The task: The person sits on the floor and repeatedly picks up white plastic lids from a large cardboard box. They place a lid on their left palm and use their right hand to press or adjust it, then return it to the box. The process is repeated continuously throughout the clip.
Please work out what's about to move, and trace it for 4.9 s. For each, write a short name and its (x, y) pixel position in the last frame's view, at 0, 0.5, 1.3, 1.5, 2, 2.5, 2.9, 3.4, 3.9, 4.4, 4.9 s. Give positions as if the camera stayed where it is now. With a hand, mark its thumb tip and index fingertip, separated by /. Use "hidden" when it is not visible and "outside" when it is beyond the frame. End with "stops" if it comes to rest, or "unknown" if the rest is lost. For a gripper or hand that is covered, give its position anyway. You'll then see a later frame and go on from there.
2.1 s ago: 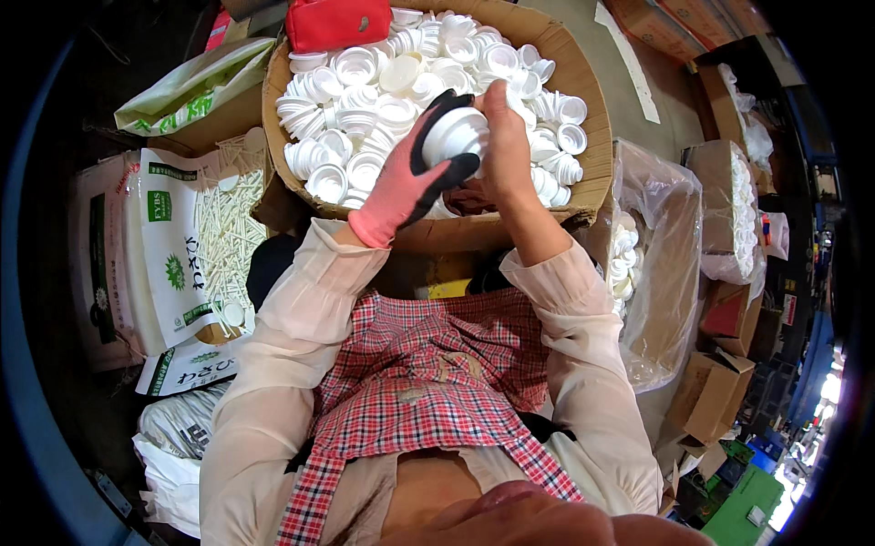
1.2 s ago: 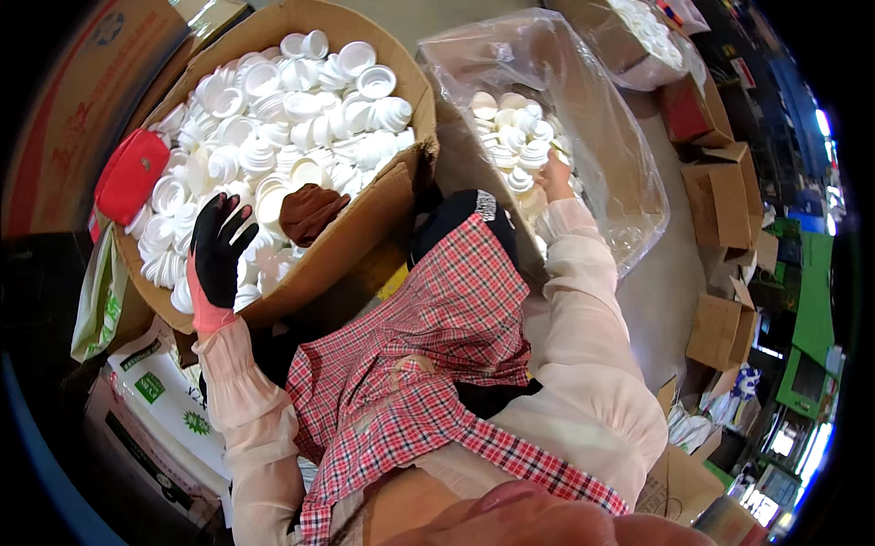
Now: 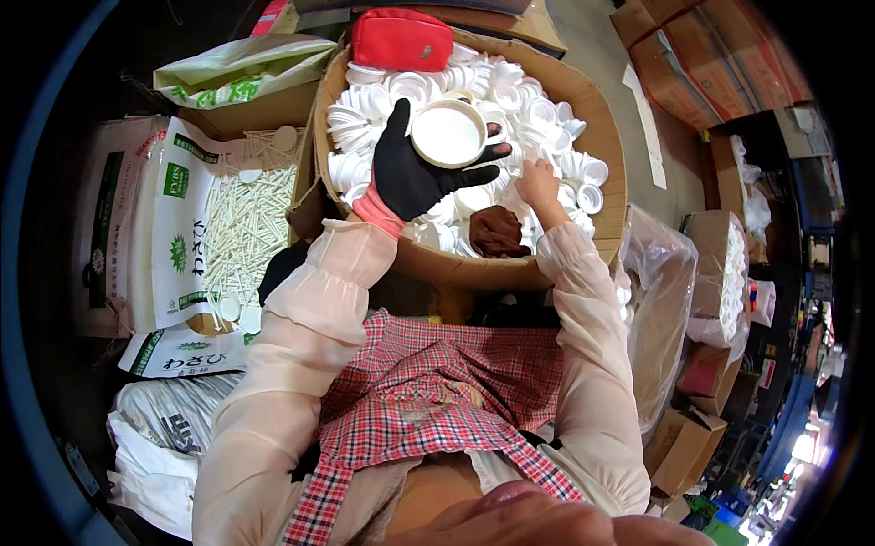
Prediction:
brown cloth: (496, 232) (496, 232) (496, 232) (496, 232) (496, 232) (496, 232) (496, 232) (487, 232) (537, 194) (518, 208) (522, 206)
cream plastic cap: (448, 134) (434, 125) (486, 165) (489, 172) (492, 178) (506, 196) (498, 181) (480, 162) (510, 216) (497, 220) (494, 211)
white ribbed plastic lid: (522, 167) (543, 140) (527, 189) (517, 184) (512, 182) (519, 198) (495, 178) (482, 159) (511, 216) (498, 220) (496, 211)
left hand: (398, 98)/(474, 107) (405, 113)/(445, 91) (472, 138)/(506, 129) (482, 146)/(513, 135) (500, 182)/(517, 137) (522, 230)/(533, 164) (505, 188)/(509, 147) (480, 172)/(476, 146) (512, 228)/(513, 198) (507, 242)/(504, 201) (501, 235)/(500, 195)
right hand: (516, 179)/(526, 167) (562, 143)/(554, 120) (516, 220)/(552, 174) (508, 215)/(540, 173) (502, 216)/(533, 172) (571, 155)/(531, 182) (541, 145)/(504, 157) (496, 230)/(503, 215) (527, 195)/(535, 180) (505, 207)/(524, 191) (508, 197)/(530, 188)

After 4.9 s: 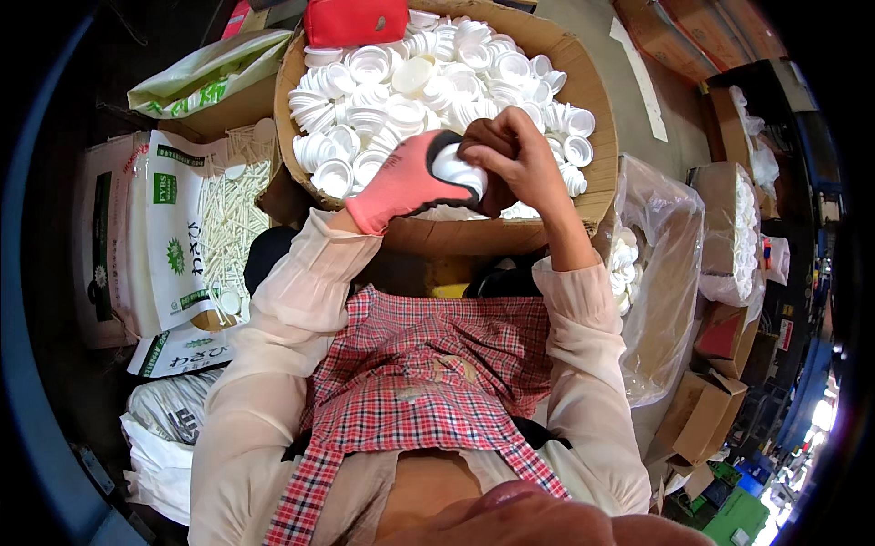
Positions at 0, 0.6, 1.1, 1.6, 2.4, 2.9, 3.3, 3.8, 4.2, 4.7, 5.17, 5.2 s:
brown cloth: (489, 161) (463, 167) (459, 156) (434, 190) stops
cream plastic cap: (458, 169) (425, 98) (434, 109) (546, 172) hidden hidden hidden hidden hidden hidden hidden hidden
white ribbed plastic lid: (459, 169) (426, 95) (434, 106) (545, 171) hidden hidden hidden hidden hidden hidden hidden hidden
cream plastic cap: hidden hidden hidden hidden hidden (459, 99) (364, 99) (379, 93) (427, 120) (438, 132) stops
white ribbed plastic lid: hidden hidden hidden hidden hidden hidden (473, 117) (476, 90) (487, 123) (458, 133) (448, 134) (448, 133)
left hand: (467, 194)/(463, 152) (424, 128)/(420, 96) (429, 126)/(436, 116) (450, 161)/(456, 139) (428, 111)/(431, 103) (368, 94)/(388, 82) (311, 65)/(391, 47) (341, 67)/(400, 62) (453, 143)/(440, 87) (469, 165)/(458, 95) stops
right hand: (471, 153)/(494, 141) (483, 141)/(489, 134) (447, 140)/(473, 138) (550, 192)/(565, 161) (517, 159)/(518, 158) (479, 99)/(482, 109) (467, 128)/(466, 101) (491, 99)/(491, 85) (482, 163)/(486, 91) (460, 167)/(465, 110) (461, 172)/(453, 115) (461, 173)/(452, 115)

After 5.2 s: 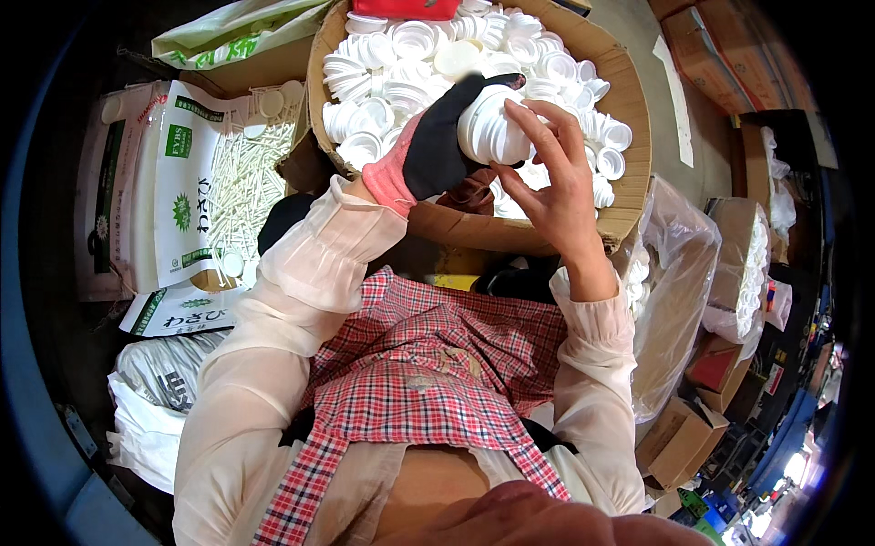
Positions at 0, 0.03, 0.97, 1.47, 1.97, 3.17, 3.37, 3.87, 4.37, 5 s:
cream plastic cap: (483, 126) (482, 125) (492, 121) (663, 222) (611, 332) hidden hidden hidden hidden hidden
white ribbed plastic lid: (499, 127) (499, 127) (494, 124) (662, 220) (610, 329) hidden hidden hidden hidden hidden
cream plastic cap: hidden hidden hidden hidden hidden (389, 52) (396, 49) (457, 94) (485, 106) (478, 104)
white ribbed plastic lid: hidden hidden hidden hidden hidden hidden (454, 113) (513, 114) (504, 169) (534, 133)
left hand: (514, 168)/(511, 87) (514, 167)/(511, 87) (494, 132)/(513, 90) (460, 99)/(493, 96) (467, 126)/(486, 115) (405, 69)/(409, 50) (415, 73)/(418, 43) (456, 115)/(441, 63) (456, 73)/(481, 70) (501, 136)/(486, 61)
right hand: (504, 169)/(509, 109) (503, 169)/(508, 109) (587, 96)/(521, 92) (672, 241)/(674, 225) (620, 325)/(615, 328) (454, 89)/(460, 73) (460, 101)/(459, 84) (504, 136)/(511, 80) (516, 196)/(498, 154) (510, 179)/(545, 104)

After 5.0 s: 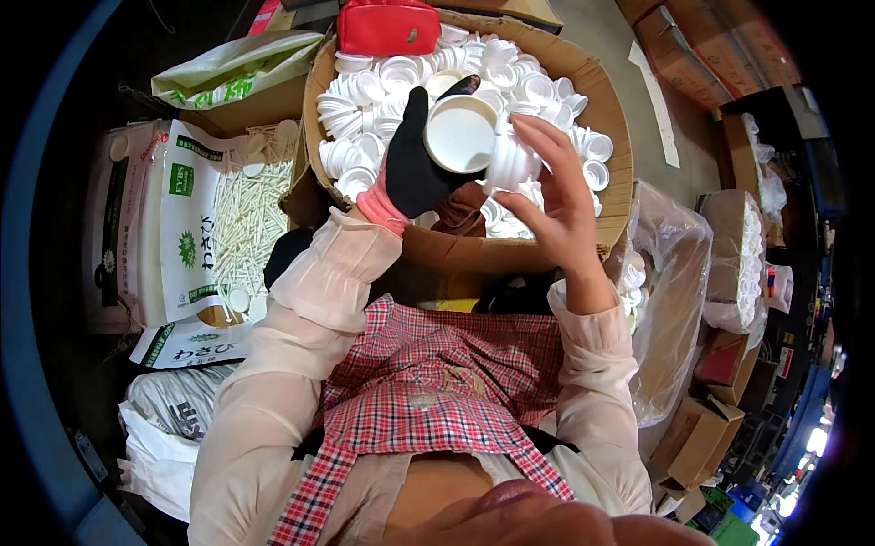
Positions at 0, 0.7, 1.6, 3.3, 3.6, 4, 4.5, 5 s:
brown cloth: (461, 212) (461, 212) (461, 212) (461, 212) (461, 212) (461, 212) (472, 195) (467, 205)
cream plastic cap: (461, 134) (462, 144) (482, 166) (433, 152) (534, 171) (608, 334) hidden hidden
white ribbed plastic lid: (511, 156) (482, 147) (496, 167) (434, 152) (533, 170) (608, 333) hidden hidden
left hand: (484, 162)/(465, 93) (489, 167)/(481, 94) (497, 189)/(499, 131) (447, 179)/(439, 139) (450, 154)/(463, 133) (458, 151)/(467, 147) (460, 228)/(466, 202) (420, 134)/(413, 109)
right hand: (494, 200)/(519, 128) (485, 184)/(491, 125) (538, 110)/(499, 150) (473, 183)/(477, 158) (526, 196)/(556, 159) (621, 325)/(616, 324) (584, 193)/(583, 185) (451, 90)/(450, 86)

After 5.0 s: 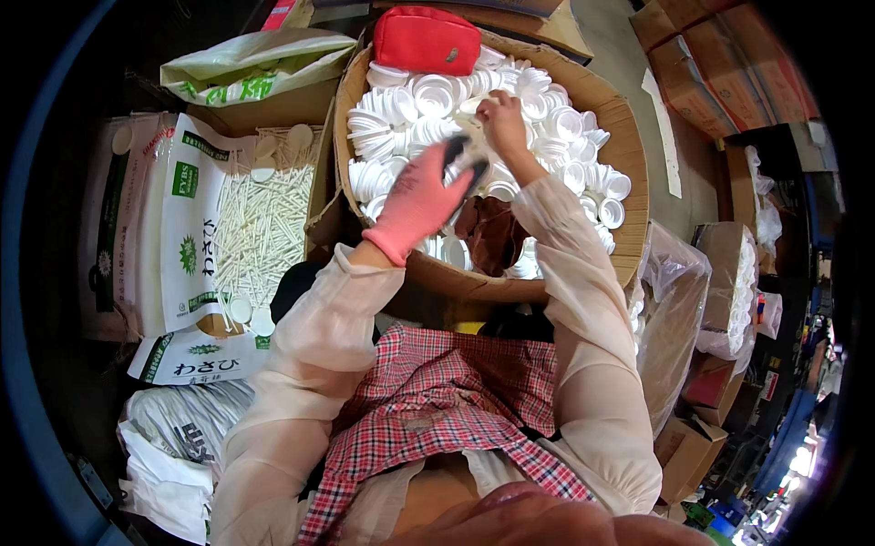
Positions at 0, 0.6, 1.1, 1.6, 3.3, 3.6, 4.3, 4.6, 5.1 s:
cream plastic cap: (474, 111) (427, 130) (449, 134) (523, 193) (526, 201) (599, 215) hidden hidden hidden
white ribbed plastic lid: hidden (493, 131) (550, 151) (572, 222) (525, 201) (593, 212) hidden hidden hidden
left hand: (464, 168)/(455, 139) (368, 92)/(440, 89) (420, 103)/(466, 95) (529, 211)/(533, 161) (542, 229)/(545, 173) (510, 201)/(519, 168) (452, 131)/(465, 116) (235, 102)/(249, 90) (281, 173)/(262, 154)
right hand: (481, 114)/(481, 110) (490, 148)/(485, 126) (570, 172)/(569, 127) (549, 250)/(601, 203) (597, 176)/(534, 167) (618, 225)/(609, 199) (641, 325)/(638, 319) (588, 271)/(586, 257) (481, 258)/(484, 226)

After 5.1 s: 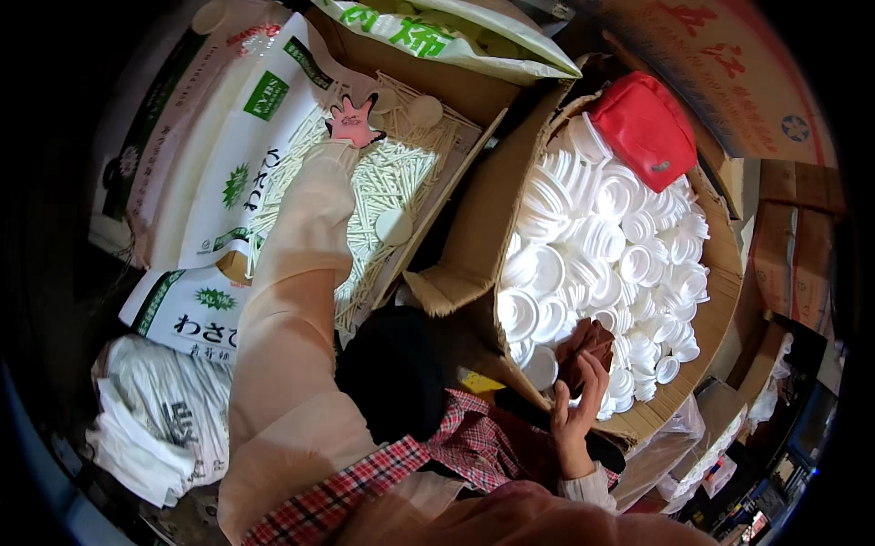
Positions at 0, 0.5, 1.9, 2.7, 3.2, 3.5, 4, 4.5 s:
brown cloth: (585, 351) (585, 351) (585, 351) (585, 351) (575, 338) (632, 378) (649, 395) (647, 383)
cream plastic cap: (425, 112) (443, 68) hidden hidden hidden hidden hidden hidden
cream plastic cap: (399, 143) (417, 122) hidden hidden hidden hidden hidden hidden
cream plastic cap: (394, 227) (394, 227) (375, 122) hidden hidden hidden hidden hidden
cream plastic cap: (383, 101) hidden (401, 82) hidden hidden hidden hidden hidden
cream plastic cap: (209, 18) (209, 18) (209, 18) (347, 85) (608, 323) (654, 393) (665, 398) (682, 434)
left hand: (378, 135)/(365, 101) (407, 140)/(399, 88) (381, 156)/(388, 97) (223, 32)/(217, 30) (556, 299)/(601, 247) (626, 361)/(658, 330) (648, 351)/(656, 333) (657, 386)/(680, 368)
right hand: (561, 381)/(582, 357) (567, 373)/(579, 356) (567, 374)/(574, 358) (568, 374)/(575, 360) (564, 357)/(581, 332) (640, 399)/(650, 393) (660, 400)/(685, 393) (639, 395)/(661, 393)

